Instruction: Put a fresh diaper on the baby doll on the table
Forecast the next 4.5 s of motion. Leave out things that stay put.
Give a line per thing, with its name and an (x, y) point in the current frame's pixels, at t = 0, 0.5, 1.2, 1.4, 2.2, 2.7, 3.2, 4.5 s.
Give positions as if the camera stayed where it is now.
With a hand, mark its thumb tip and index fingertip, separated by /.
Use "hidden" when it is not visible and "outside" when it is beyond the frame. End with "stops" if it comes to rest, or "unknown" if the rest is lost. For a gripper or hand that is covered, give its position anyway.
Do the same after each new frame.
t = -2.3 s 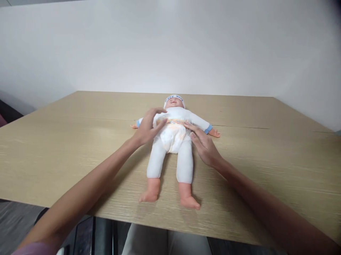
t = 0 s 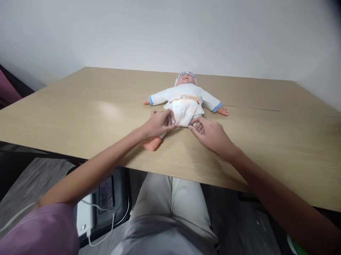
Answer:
baby doll in white outfit: (184, 108) (184, 107) (183, 105) (183, 106) (181, 108) (181, 107) (182, 109) outside
white diaper with orange waistband: (184, 111) (184, 110) (183, 111) (183, 112) (181, 113) (181, 112) (182, 113) outside
left hand: (180, 126)/(171, 123) (179, 123)/(175, 121) (178, 120)/(168, 113) (178, 120)/(169, 113) (181, 119)/(175, 121) (175, 114)/(173, 116) (163, 102)/(158, 93) unknown
right hand: (190, 129)/(191, 128) (186, 127)/(186, 126) (189, 121)/(198, 116) (190, 121)/(196, 121) (186, 120)/(189, 125) (188, 119)/(191, 122) (209, 112)/(211, 110) (201, 230)/(188, 215)

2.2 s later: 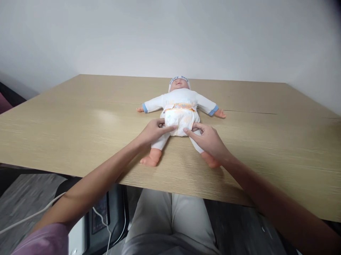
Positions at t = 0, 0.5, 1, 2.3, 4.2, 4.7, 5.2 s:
baby doll in white outfit: (179, 115) (179, 115) (179, 116) outside outside outside outside
white diaper with orange waistband: (179, 120) (179, 120) (180, 120) outside hidden hidden (187, 190)
left hand: (179, 128)/(173, 129) (172, 123)/(170, 125) (159, 110)/(155, 100) unknown
right hand: (185, 129)/(188, 133) (187, 128)/(190, 130) (208, 119)/(210, 117) (207, 253)/(191, 235) unknown

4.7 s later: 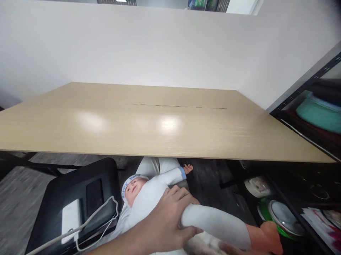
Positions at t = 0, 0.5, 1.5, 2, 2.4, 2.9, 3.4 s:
baby doll in white outfit: (173, 216) (163, 221) (159, 217) (176, 216) (173, 155) (164, 129) (163, 113)
left hand: (202, 238)/(199, 214) (199, 254)/(201, 225) unknown

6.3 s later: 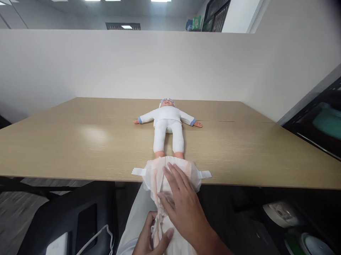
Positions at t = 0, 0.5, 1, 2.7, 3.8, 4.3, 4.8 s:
baby doll in white outfit: (168, 124) (168, 124) (167, 123) (165, 109) (164, 111) (164, 118) (166, 121)
white diaper with orange waistband: (169, 195) (167, 180) (169, 187) (169, 147) (166, 142) stops
left hand: (171, 226)/(169, 220) (146, 156)/(157, 147) (166, 149)/(179, 148) (172, 114)/(173, 105) (173, 119)/(177, 110) (151, 139)/(158, 132) (144, 144)/(160, 142)
right hand: (161, 194)/(161, 170) (160, 188)/(158, 168) (165, 185)/(159, 171) (181, 126)/(181, 122) (174, 126)/(179, 108) (186, 133)/(178, 135) (191, 142)/(178, 144)

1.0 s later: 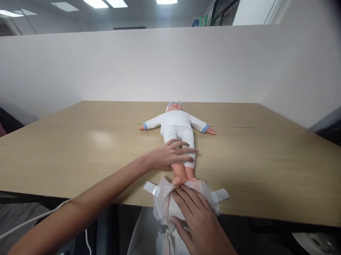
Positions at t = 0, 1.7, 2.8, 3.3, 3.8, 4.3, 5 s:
baby doll in white outfit: (177, 132) (177, 116) (177, 120) (176, 128) (177, 130) stops
white diaper with orange waistband: (180, 209) (178, 157) (177, 154) (177, 154) (177, 154) (178, 157) (177, 127)
left hand: (176, 162)/(192, 162) (186, 123)/(187, 112) (187, 130)/(192, 117) (159, 152)/(168, 143) (151, 156)/(169, 154) (166, 164)/(167, 157) (170, 112)/(168, 117)
right hand: (177, 213)/(169, 194) (192, 133)/(192, 128) (187, 136)/(193, 115) (202, 144)/(191, 146) (206, 154)/(191, 156) (193, 165)/(186, 158) (186, 113)/(183, 118)

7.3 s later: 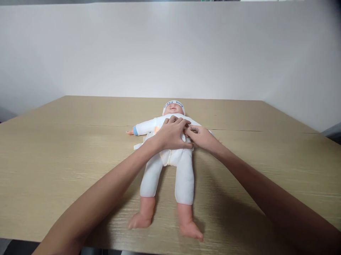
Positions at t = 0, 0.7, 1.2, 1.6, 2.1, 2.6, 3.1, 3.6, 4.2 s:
left hand: (192, 146)/(192, 127) (167, 126)/(166, 113) (146, 146)/(138, 148) (154, 131)/(147, 139) (156, 123)/(156, 134) (160, 128)/(158, 131) (158, 137)/(158, 136) (170, 164)/(161, 161) (168, 163)/(159, 170)
right hand: (183, 130)/(189, 137) (190, 150)/(183, 133) (153, 138)/(154, 135) (153, 142)/(152, 125) (158, 128)/(155, 124) (165, 128)/(158, 118) (183, 150)/(172, 145) (177, 170)/(181, 169) (174, 173)/(176, 169)

